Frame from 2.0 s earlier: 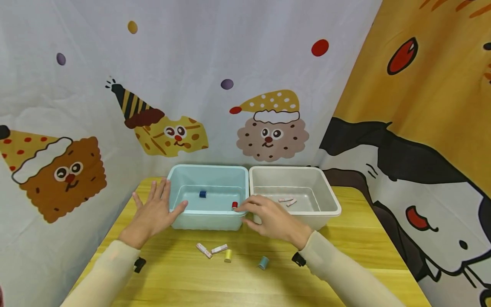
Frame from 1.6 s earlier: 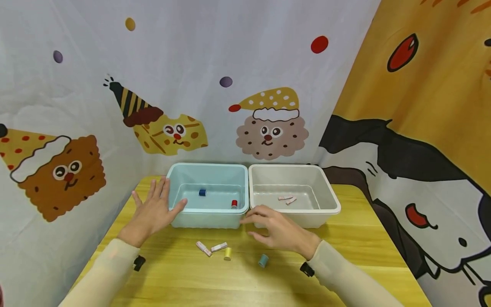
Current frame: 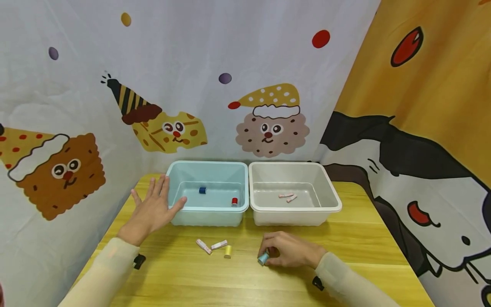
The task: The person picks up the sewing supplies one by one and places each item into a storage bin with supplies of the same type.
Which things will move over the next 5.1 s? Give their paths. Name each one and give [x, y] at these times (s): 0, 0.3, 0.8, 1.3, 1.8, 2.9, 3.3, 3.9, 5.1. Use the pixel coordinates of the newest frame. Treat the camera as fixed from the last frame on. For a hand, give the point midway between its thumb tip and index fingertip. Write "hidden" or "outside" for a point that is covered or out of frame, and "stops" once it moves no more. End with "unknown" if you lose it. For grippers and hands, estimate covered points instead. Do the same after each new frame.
light blue thread spool: [263, 258] [263, 257] [261, 252] [259, 246] [255, 240] [249, 228] [247, 216] [241, 201] [230, 181]
right hand: [263, 263] [262, 262] [261, 257] [260, 249] [255, 244] [249, 231] [248, 220] [242, 205] [231, 185]

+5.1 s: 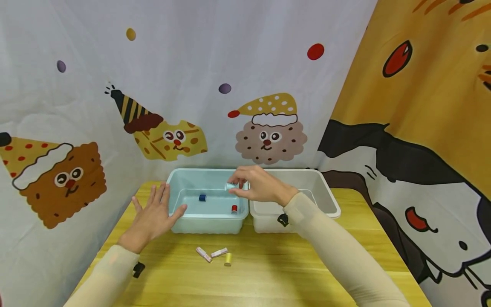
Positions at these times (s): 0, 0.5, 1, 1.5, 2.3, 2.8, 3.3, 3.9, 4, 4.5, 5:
light blue thread spool: [230, 187] [222, 183] [213, 181] [210, 179] [211, 173] [214, 170] [222, 201] stops
right hand: [230, 191] [221, 187] [212, 183] [210, 181] [209, 176] [213, 171] [215, 169] [216, 170] [217, 171] [220, 179] [223, 188]

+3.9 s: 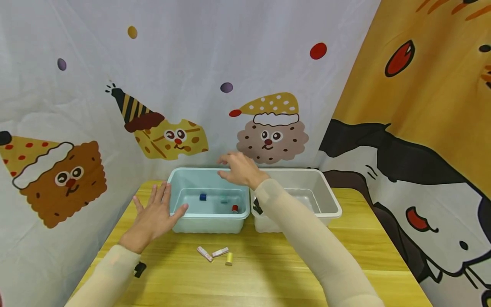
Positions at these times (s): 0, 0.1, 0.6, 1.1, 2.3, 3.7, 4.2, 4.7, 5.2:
right hand: [218, 169] [218, 170] [221, 178] [225, 188] [228, 217] [229, 257] [228, 261] stops

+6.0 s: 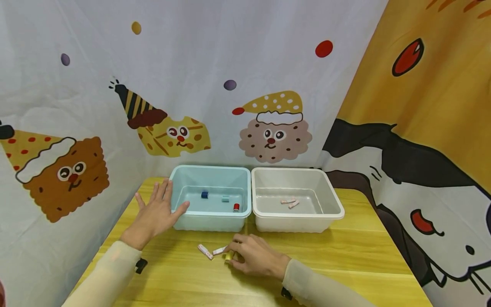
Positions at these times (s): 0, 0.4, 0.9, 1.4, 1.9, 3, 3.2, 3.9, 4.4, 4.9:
yellow thread spool: [229, 256] [228, 254] [228, 251] [225, 244] [220, 231] [224, 203] [225, 198] [226, 185] [227, 181] [227, 174]
right hand: [228, 260] [228, 258] [227, 253] [223, 246] [219, 233] [222, 206] [223, 202] [224, 188] [226, 183] [224, 177]

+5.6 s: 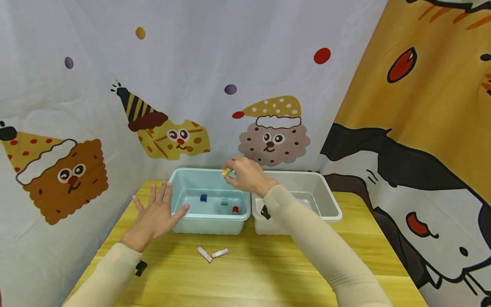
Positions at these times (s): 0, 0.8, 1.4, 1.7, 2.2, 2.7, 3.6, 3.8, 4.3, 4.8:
yellow thread spool: [226, 172] [231, 190] [234, 202] stops
right hand: [224, 175] [229, 171] [228, 171] [228, 175] [228, 185] [226, 202] [225, 226] [224, 232] [220, 250] [220, 258]

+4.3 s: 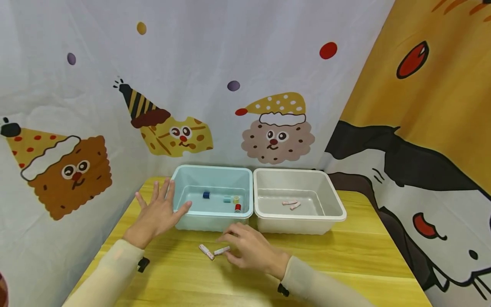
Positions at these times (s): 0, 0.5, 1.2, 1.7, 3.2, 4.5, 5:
small white and pink packet: [222, 251] [222, 251] [222, 250] [222, 250] [226, 246] [248, 221] [257, 207]
right hand: [222, 249] [221, 256] [220, 256] [224, 253] [228, 248] [250, 224] [260, 210]

